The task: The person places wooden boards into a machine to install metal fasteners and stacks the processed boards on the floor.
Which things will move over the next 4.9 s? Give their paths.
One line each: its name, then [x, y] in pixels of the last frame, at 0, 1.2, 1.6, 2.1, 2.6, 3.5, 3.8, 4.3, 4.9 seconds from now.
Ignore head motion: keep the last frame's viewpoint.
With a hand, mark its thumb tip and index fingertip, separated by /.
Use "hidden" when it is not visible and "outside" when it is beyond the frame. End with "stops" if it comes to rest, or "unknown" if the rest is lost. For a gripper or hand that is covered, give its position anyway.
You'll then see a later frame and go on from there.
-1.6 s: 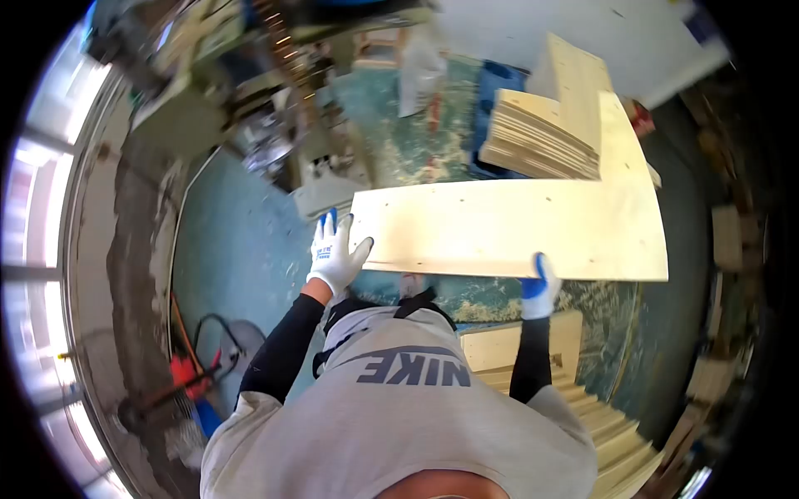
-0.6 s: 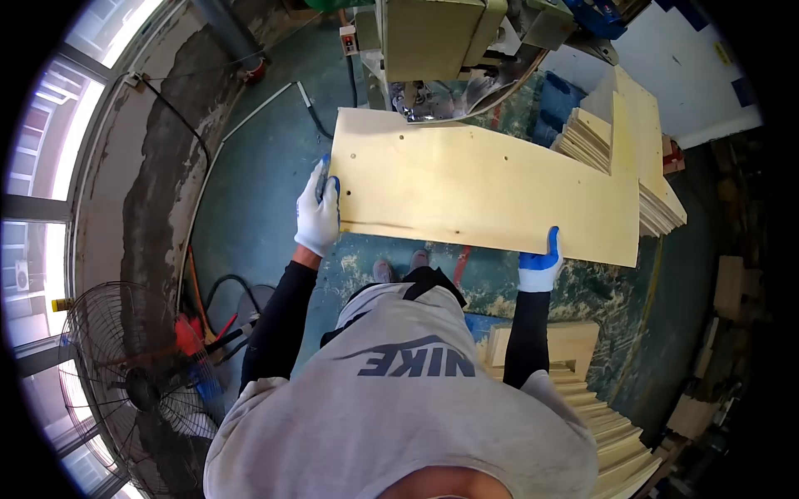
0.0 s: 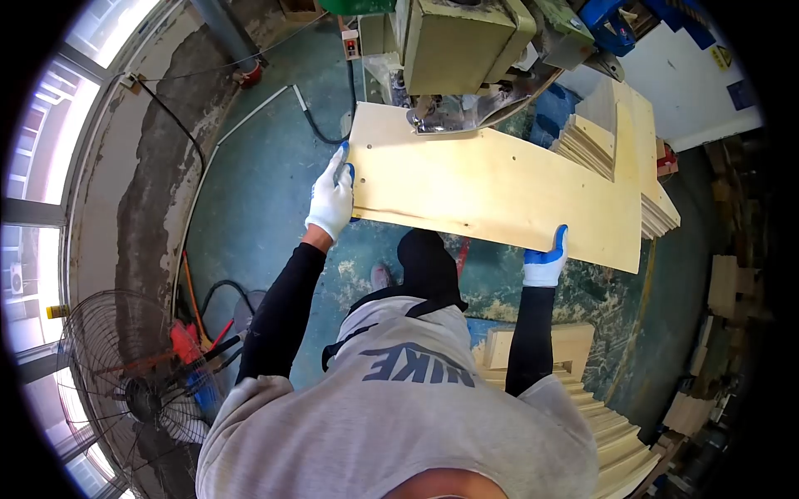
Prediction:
L-shaped plywood board: [518, 193] [543, 177] [550, 190] [552, 197] [551, 178] [545, 174] [501, 225] [449, 194] [450, 182]
left hand: [347, 168]/[343, 148] [392, 148]/[389, 129] [381, 180]/[388, 193] [379, 171]/[385, 185] [388, 142]/[397, 159] [389, 139]/[397, 157] [309, 231]/[317, 214] [246, 165]/[253, 156] [260, 134]/[264, 127]
right hand: [567, 227]/[556, 213] [591, 221]/[581, 208] [594, 228]/[584, 213] [598, 245]/[590, 231] [598, 228]/[589, 214] [598, 227]/[590, 214] [559, 266]/[548, 249] [498, 235]/[486, 219] [518, 237]/[507, 218]

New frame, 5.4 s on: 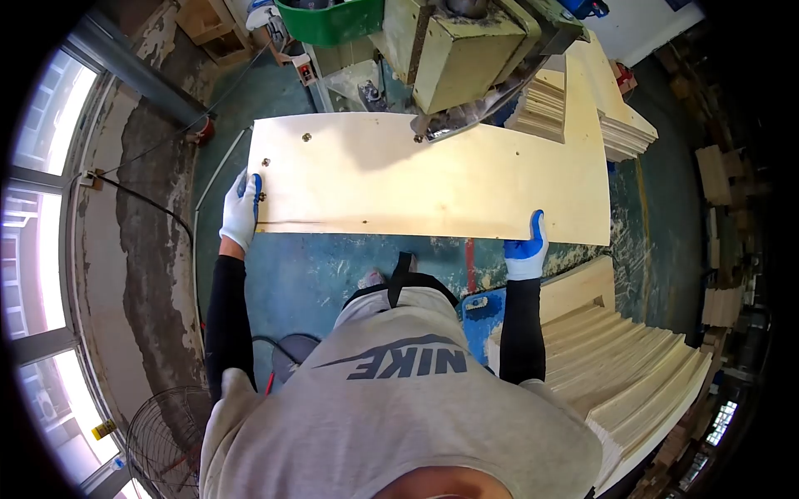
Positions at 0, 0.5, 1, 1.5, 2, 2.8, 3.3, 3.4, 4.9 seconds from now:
L-shaped plywood board: [467, 182] [407, 194] [390, 180] [388, 178] [384, 172] [317, 234] [299, 228] [297, 226] [253, 258]
left hand: [254, 176]/[255, 168] [268, 268]/[291, 230] [304, 217]/[318, 206] [298, 201]/[308, 193] [290, 198]/[298, 187] [214, 278]/[215, 261] [204, 266]/[210, 254] [206, 262]/[212, 248] [237, 318]/[229, 290]
right hand: [540, 217]/[526, 204] [480, 224]/[469, 214] [449, 208]/[439, 195] [575, 199]/[573, 191] [545, 186]/[538, 182] [476, 221]/[468, 212] [447, 208]/[441, 206] [446, 212]/[440, 210] [384, 197]/[375, 189]

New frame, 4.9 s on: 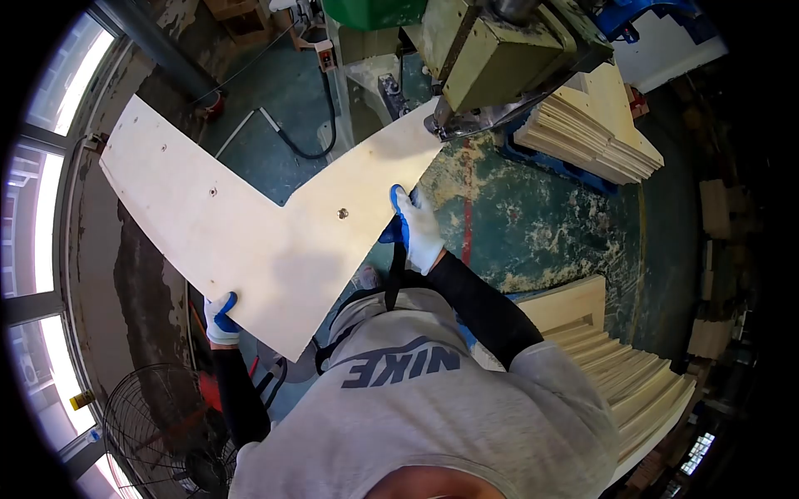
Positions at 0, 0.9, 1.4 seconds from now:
L-shaped plywood board: [256, 237] [256, 240] [246, 302]
left hand: [232, 297]/[226, 267] [231, 295]/[223, 266] [213, 350]/[218, 316]
right hand: [397, 190]/[388, 181] [392, 195]/[383, 191] [371, 269]/[360, 262]

